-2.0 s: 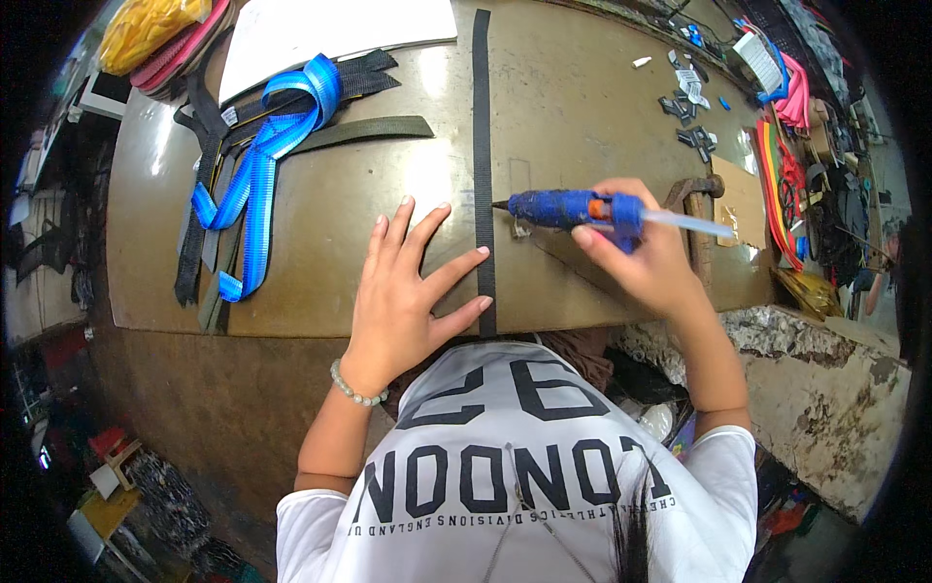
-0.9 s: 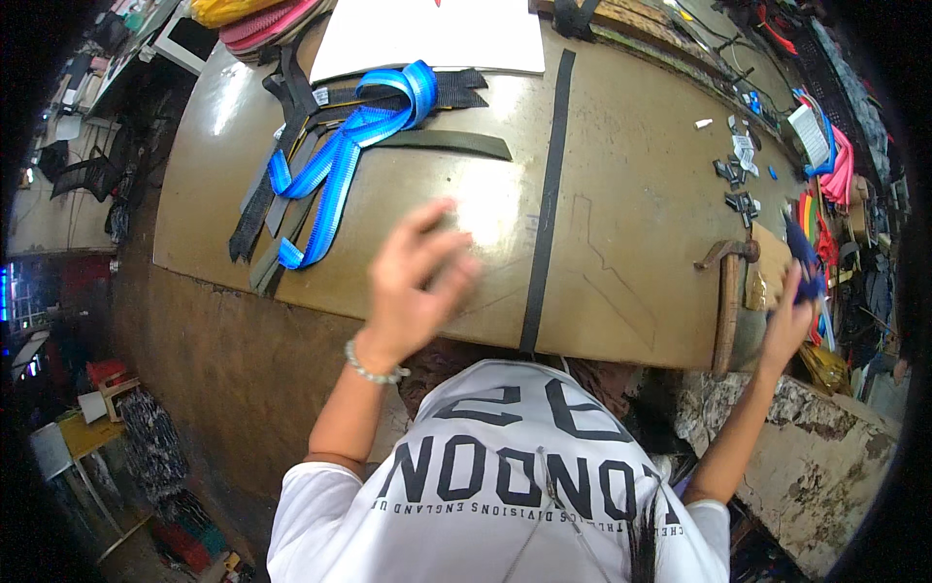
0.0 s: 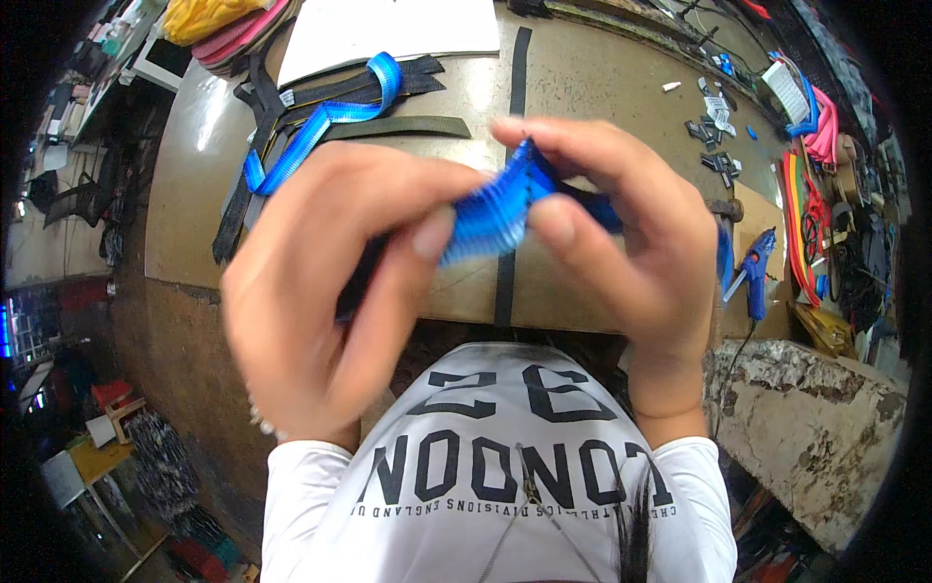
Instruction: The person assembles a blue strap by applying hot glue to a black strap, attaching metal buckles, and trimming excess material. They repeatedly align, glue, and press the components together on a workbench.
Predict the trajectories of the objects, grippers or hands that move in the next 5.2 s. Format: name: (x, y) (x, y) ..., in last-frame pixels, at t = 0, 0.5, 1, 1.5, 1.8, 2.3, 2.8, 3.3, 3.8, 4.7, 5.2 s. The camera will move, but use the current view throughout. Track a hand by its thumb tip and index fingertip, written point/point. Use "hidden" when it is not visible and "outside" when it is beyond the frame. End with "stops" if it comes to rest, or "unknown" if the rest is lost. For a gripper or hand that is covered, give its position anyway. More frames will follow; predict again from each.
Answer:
blue hot glue gun: (757, 265) (757, 265) (757, 265) (757, 265) (757, 265) (799, 276) (587, 168) (588, 207) (797, 280) (789, 305) (789, 305)
blue V-shaped strap: (510, 197) (510, 189) (508, 189) (511, 186) (513, 185) (512, 186) (516, 186) (515, 185) (517, 184) (522, 202) (548, 225)
small black label: hidden hidden hidden hidden hidden hidden hidden hidden hidden (695, 132) (583, 211)
left hand: (428, 217)/(448, 180) (494, 186)/(477, 189) (493, 190)/(482, 181) (493, 212)/(505, 190) (478, 216)/(506, 188) (486, 205)/(495, 186) (493, 207)/(498, 190) (494, 206)/(499, 187) (487, 208)/(495, 187) (433, 260)/(461, 227) (491, 310)/(480, 235)
right hand: (539, 207)/(529, 126) (529, 199)/(535, 186) (526, 204)/(522, 187) (581, 244)/(599, 250) (722, 308)/(721, 330) (795, 275)/(795, 277) (592, 189)/(610, 167) (590, 232)/(608, 196) (804, 268)/(797, 279) (705, 138)/(706, 131) (599, 216)/(600, 196)

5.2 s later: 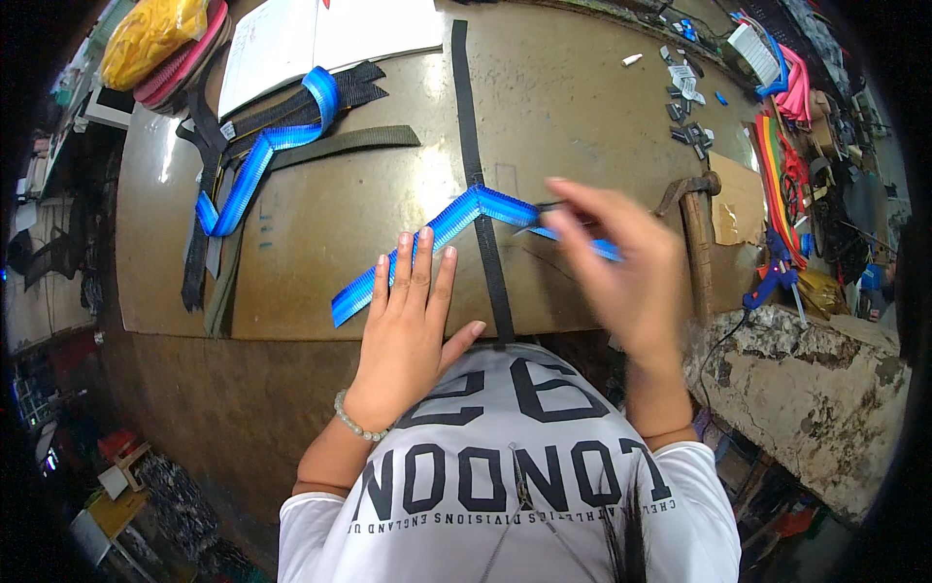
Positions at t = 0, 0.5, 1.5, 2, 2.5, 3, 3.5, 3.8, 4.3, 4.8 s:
long black strap: (475, 175) (475, 175) (475, 175) (475, 175) (475, 175) (475, 175) (475, 175) (475, 175) (475, 175) (517, 211)
small black label: (548, 213) (655, 139) (642, 141) stops
small black label with white print: hidden hidden hidden (679, 137) (669, 160) (604, 221) (550, 233) (533, 244) stops
left hand: (466, 320)/(444, 245) (466, 317)/(452, 251) (481, 300)/(495, 250) (496, 299)/(489, 246) (490, 304)/(487, 252) (491, 303)/(490, 250) (492, 306)/(499, 255) (491, 302)/(500, 249) (505, 346)/(516, 271) (503, 302)/(509, 268)
right hand: (567, 214)/(565, 192) (660, 146)/(664, 140) (646, 170)/(643, 161) (681, 159)/(684, 148) (676, 167)/(677, 155) (610, 218)/(611, 205) (555, 245)/(560, 234) (541, 247)/(546, 230) (533, 242)/(536, 232) (534, 244)/(536, 239)

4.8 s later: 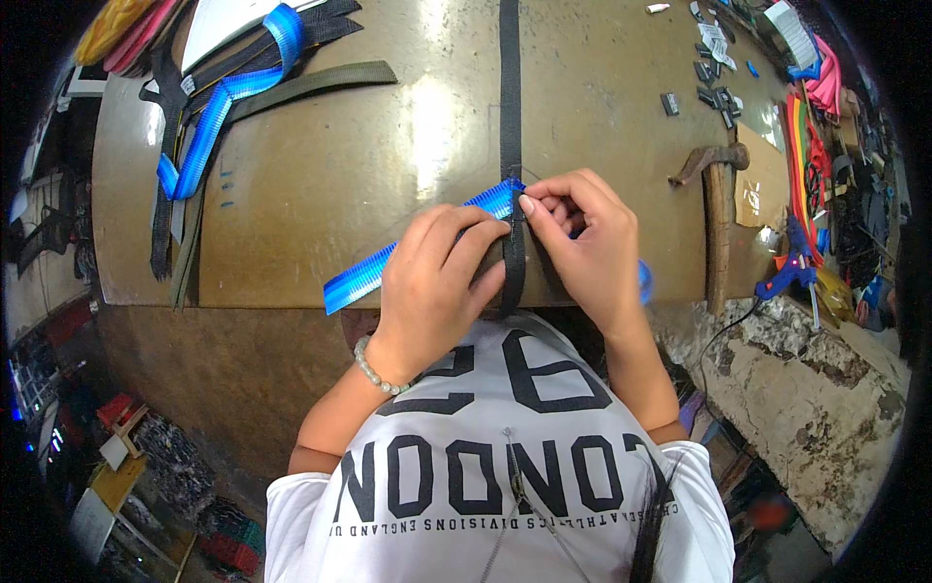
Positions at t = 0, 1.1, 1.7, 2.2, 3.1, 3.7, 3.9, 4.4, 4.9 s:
long black strap: (511, 163) (513, 167) (512, 165) (510, 154) (503, 134) (503, 134) (512, 127) (522, 132) (497, 117)
blue V-shaped strap: (510, 197) (510, 197) (510, 212) (513, 204) (504, 201) (504, 201) (522, 200) (541, 205) (515, 139)
wooden-handled claw hammer: (718, 219) (718, 219) (718, 219) (718, 219) (748, 203) (566, 241) (691, 207) (697, 217) (697, 217)
small black label with white print: (521, 203) (519, 198) (526, 203) (526, 203) (526, 203) (537, 199) (540, 198) (545, 201) (516, 189)
left hand: (492, 267)/(500, 229) (496, 222)/(489, 202) (508, 217)/(491, 197) (507, 212)/(511, 177) (458, 247)/(466, 223) (457, 245)/(463, 219) (469, 247)/(482, 215) (456, 261)/(487, 214) (509, 267)/(509, 202)
right hand: (531, 202)/(535, 196) (526, 202)/(529, 188) (535, 173)/(511, 151) (558, 210)/(548, 167) (722, 206)/(725, 206) (569, 283)/(584, 258) (681, 225)/(692, 214) (582, 253)/(561, 205) (540, 286)/(541, 241)

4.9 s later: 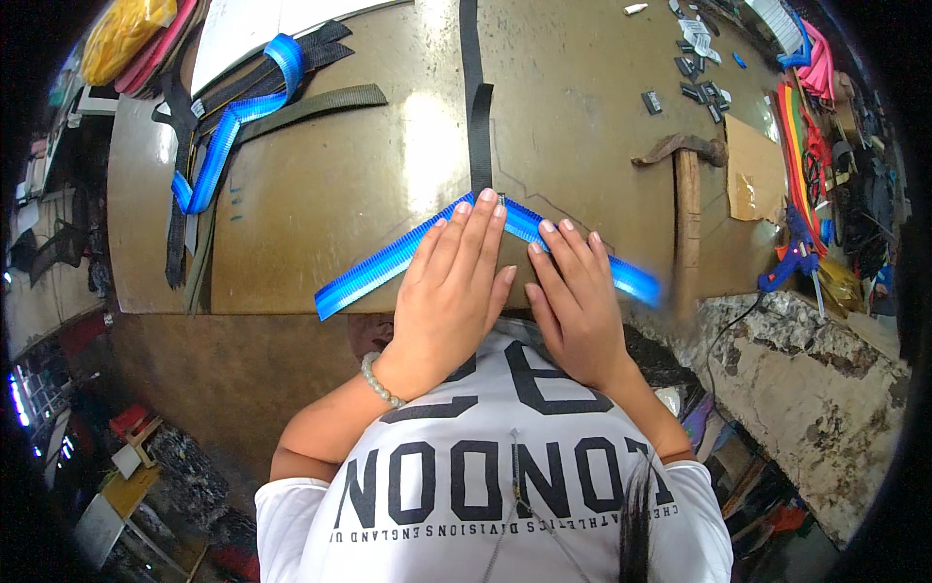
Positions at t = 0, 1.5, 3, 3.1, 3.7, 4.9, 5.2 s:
blue V-shaped strap with curled end: (234, 111) (234, 111) (237, 66) (269, 77) (473, 202) (481, 196) (483, 196)
left hand: (503, 272)/(498, 208) (502, 312)/(482, 235) (245, 64)/(233, 64) (246, 113)/(253, 88) (485, 205)/(452, 201) (370, 298)/(366, 279) (473, 284)/(477, 241)
right hand: (534, 290)/(533, 245) (523, 290)/(515, 241) (527, 169)/(511, 111) (438, 144)/(377, 30) (596, 272)/(616, 266) (507, 266)/(497, 204) (504, 273)/(499, 214)

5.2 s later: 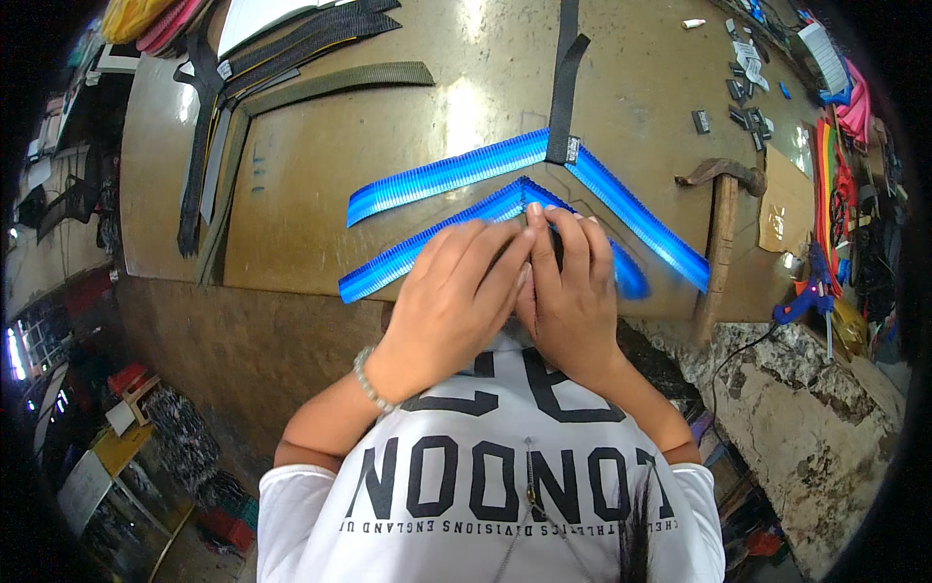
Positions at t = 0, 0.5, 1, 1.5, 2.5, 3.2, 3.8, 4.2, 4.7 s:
blue V-shaped strap with curled end: (524, 194) (528, 185) (528, 185) (528, 185) (560, 132) (561, 139) (562, 140) stops
left hand: (502, 282)/(513, 239) (527, 285)/(533, 224) (522, 285)/(535, 229) (517, 283)/(528, 231) (499, 147)/(505, 125) (531, 174)/(563, 148) (529, 185)/(558, 151) (487, 203)/(515, 162) (413, 224)/(422, 194)
right hand: (533, 272)/(536, 213) (545, 289)/(546, 230) (544, 289)/(545, 230) (534, 290)/(539, 231) (603, 162)/(602, 151) (656, 251)/(647, 209) (559, 237)/(577, 163) (576, 218)/(591, 159) (583, 221)/(578, 152)

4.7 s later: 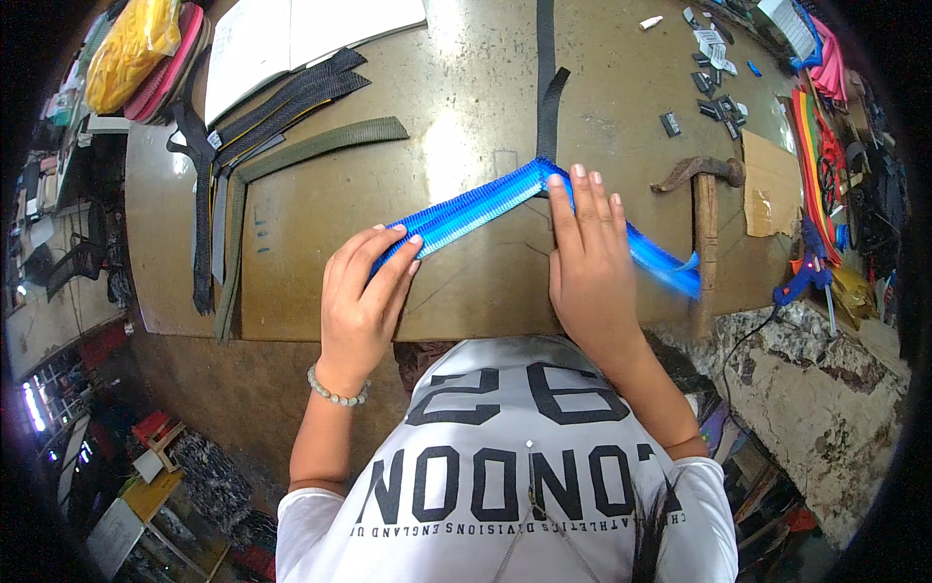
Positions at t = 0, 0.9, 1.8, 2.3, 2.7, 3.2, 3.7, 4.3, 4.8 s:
long black strap: (548, 102) (548, 102) (510, 68) (528, 123) (532, 131) (547, 171) stops
blue V-shaped strap: (540, 187) (541, 190) (530, 152) (533, 153) (533, 153) (541, 155) (533, 156) (526, 151) (526, 148)
blue V-shaped strap with curled end: (542, 172) (539, 174) (623, 5) stops
small black label with white print: (545, 152) (545, 152) (545, 152) (545, 152) (545, 152) (545, 152) (549, 141) (423, 81) (420, 80)
left hand: (410, 267)/(413, 240) (436, 266)/(416, 223) (505, 140)/(492, 95) unknown
right hand: (569, 241)/(554, 178) (566, 196)/(578, 177) (533, 114)/(525, 95) (552, 265)/(546, 241) (545, 284)/(540, 266) (565, 167)/(565, 142) (553, 161)/(561, 140) (550, 164)/(558, 144) (545, 165)/(547, 154)

